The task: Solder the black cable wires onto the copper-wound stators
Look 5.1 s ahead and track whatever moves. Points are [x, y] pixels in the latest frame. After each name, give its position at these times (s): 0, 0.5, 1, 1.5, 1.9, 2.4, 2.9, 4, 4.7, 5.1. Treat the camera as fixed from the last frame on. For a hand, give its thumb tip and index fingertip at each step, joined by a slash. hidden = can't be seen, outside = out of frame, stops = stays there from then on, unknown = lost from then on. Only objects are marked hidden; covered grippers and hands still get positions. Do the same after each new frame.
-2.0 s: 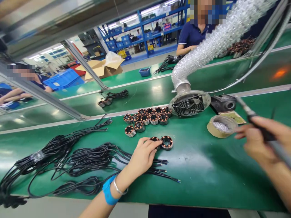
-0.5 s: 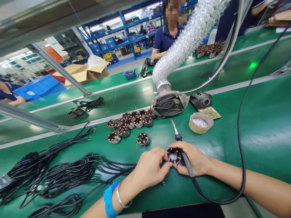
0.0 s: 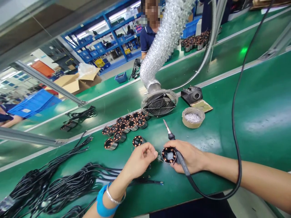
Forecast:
soldering iron: [179, 156] [180, 156] [180, 156] [180, 157] [180, 157] [184, 153] hidden hidden [181, 169] [186, 160]
copper-wound stator: [169, 155] [170, 156] [171, 157] [171, 157] [171, 158] [176, 153] hidden [171, 155] stops
black cable: hidden hidden hidden hidden hidden hidden hidden hidden [127, 176] [130, 167]
solder wire: [107, 109] [107, 109] [107, 109] [107, 109] [107, 109] [107, 109] [103, 104] [102, 121] [104, 104] [100, 101]
left hand: [161, 154]/[156, 158] [161, 155]/[158, 158] [162, 146]/[160, 151] [164, 151]/[162, 160] [165, 167]/[161, 174] [107, 132]/[112, 129] [101, 115]/[101, 116] [122, 191]/[122, 181] [125, 173]/[130, 172] [128, 167]/[131, 168]
right hand: [175, 162]/[165, 148] [177, 162]/[165, 148] [177, 162]/[165, 150] [177, 162]/[166, 150] [178, 162]/[166, 150] [180, 156]/[169, 146] unknown

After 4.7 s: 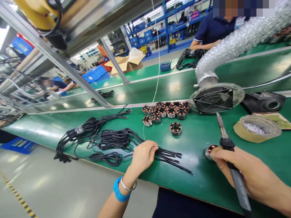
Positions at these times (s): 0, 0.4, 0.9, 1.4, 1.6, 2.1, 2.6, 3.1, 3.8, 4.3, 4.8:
soldering iron: [233, 168] [247, 162] [225, 147] [232, 143] [228, 143] [224, 143] [220, 146] [223, 147] [285, 156] [287, 155] [285, 157]
black cable: [157, 150] [165, 143] [194, 144] [201, 139] [198, 138] [199, 140] [198, 140] [198, 139] [190, 144] stops
solder wire: [158, 82] [160, 77] [182, 80] [178, 67] [177, 68] [174, 72] [176, 66] [178, 68] [180, 74] [182, 75] [181, 76]
left hand: [157, 147]/[159, 148] [164, 143]/[165, 144] [194, 140]/[191, 150] [208, 138]/[204, 145] [204, 137]/[200, 142] [200, 137]/[196, 143] [202, 142]/[200, 149] [203, 141]/[200, 147] [200, 141]/[197, 148] stops
right hand: [218, 160]/[209, 157] [222, 153]/[221, 146] [211, 146]/[210, 141] [211, 141]/[215, 131] [208, 143]/[212, 135] [206, 140]/[209, 129] [209, 139]/[202, 134] [211, 143]/[203, 134] [252, 146]/[244, 143] [251, 146]/[243, 142] [246, 149]/[239, 144]

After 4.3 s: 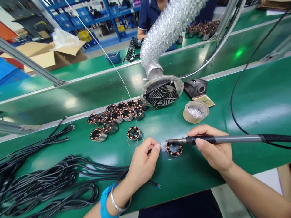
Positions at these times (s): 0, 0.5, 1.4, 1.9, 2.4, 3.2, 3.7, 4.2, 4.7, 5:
soldering iron: [216, 139] [215, 144] [218, 166] [218, 164] [184, 151] [181, 152] [199, 156] [220, 154] [219, 158] [219, 170]
black cable: [150, 151] [151, 151] [151, 151] [151, 151] [153, 150] [157, 149] [153, 151] [153, 151] [152, 152] [152, 153]
solder wire: [117, 71] [118, 73] [119, 75] [118, 74] [116, 75] [106, 84] [107, 84] [109, 85] stops
right hand: [194, 138]/[189, 136] [191, 143]/[186, 141] [197, 161]/[186, 154] [197, 160]/[187, 152] [172, 144]/[163, 142] [170, 148]/[164, 144] [182, 146]/[174, 138] [197, 151]/[191, 146] [197, 155]/[189, 150] [196, 163]/[186, 157]

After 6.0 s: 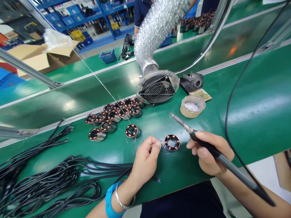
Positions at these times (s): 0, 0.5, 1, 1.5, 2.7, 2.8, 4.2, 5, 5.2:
soldering iron: [216, 154] [181, 157] [181, 159] [187, 155] [222, 163] [222, 163] [190, 148] [183, 147] [182, 146]
black cable: [151, 150] [155, 149] [155, 148] [156, 145] [154, 149] [154, 149] [154, 147] [153, 146] [150, 148]
solder wire: [103, 85] [95, 84] [90, 88] [92, 89] [100, 91] [100, 91] [99, 86] [116, 69] [111, 73]
left hand: [159, 140]/[158, 150] [160, 145]/[158, 156] [163, 144]/[158, 155] [162, 143]/[157, 152] [161, 144]/[161, 153] [161, 144]/[161, 153] [162, 144]/[160, 152] [161, 144]/[158, 147] [163, 144]/[164, 146]
right hand: [196, 148]/[195, 135] [170, 147]/[161, 149] [169, 149]/[160, 150] [172, 147]/[168, 144] [198, 157]/[189, 151] [198, 157]/[188, 152] [177, 144]/[171, 139] [173, 144]/[166, 141] [172, 143]/[165, 140]

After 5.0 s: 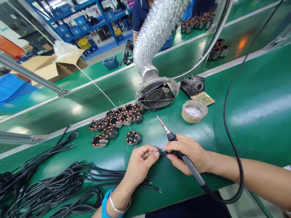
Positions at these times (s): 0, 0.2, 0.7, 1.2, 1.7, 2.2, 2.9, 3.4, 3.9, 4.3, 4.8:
soldering iron: [183, 157] [182, 156] [179, 159] [181, 155] [174, 151] [177, 151] [177, 151] [177, 151] [176, 150] [177, 150] [180, 150]
copper-wound stator: [172, 152] [172, 152] [172, 154] [174, 152] [189, 179] stops
copper-wound stator: [133, 138] [133, 138] [133, 138] [133, 138] [162, 152] [165, 151] [164, 151] [165, 150] [164, 151] [165, 151] [167, 153]
black cable: [154, 154] [151, 156] [150, 162] [136, 187] [148, 194] stops
solder wire: [104, 93] [100, 96] [101, 86] [99, 95] [92, 92] stops
left hand: [161, 152]/[158, 155] [164, 152]/[165, 154] [161, 159]/[166, 161] [123, 135]/[125, 132] [157, 150]/[153, 154] [163, 155]/[157, 157] [158, 156]/[155, 160] [154, 156]/[153, 158] [159, 157]/[154, 160] [158, 163]/[154, 167] [145, 175]/[148, 172]
right hand: [173, 153]/[165, 151] [172, 152]/[164, 150] [168, 154]/[162, 154] [171, 158]/[164, 147] [165, 159]/[157, 146] [165, 158]/[160, 146] [165, 159]/[161, 146] [165, 158]/[160, 146] [165, 158]/[160, 145] [166, 158]/[161, 146] [168, 157]/[163, 144]

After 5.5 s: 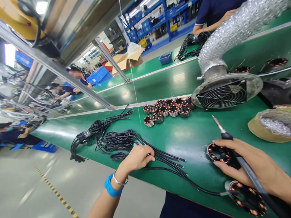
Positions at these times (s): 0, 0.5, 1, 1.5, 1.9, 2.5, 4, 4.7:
soldering iron: [241, 160] [260, 155] [248, 153] [260, 150] [246, 155] [240, 154] [235, 154] outside
black cable: [155, 157] [173, 146] [207, 148] [213, 169] [198, 150] [204, 146] [190, 143] [185, 149]
solder wire: [134, 88] [175, 83] [182, 71] [175, 82] [168, 77] [168, 67] [168, 71] [164, 74]
left hand: [154, 157]/[152, 158] [166, 145]/[163, 149] [214, 151]/[211, 165] [208, 168]/[207, 169] [202, 149]/[200, 151] [206, 143]/[202, 150] [203, 142]/[198, 149] [196, 145]/[194, 152]
right hand: [219, 159]/[216, 144] [224, 148]/[228, 134] [213, 143]/[217, 135] [226, 137]/[228, 131] [219, 150]/[219, 138] [213, 149]/[214, 140] [211, 143]/[208, 140] [247, 153]/[235, 140]

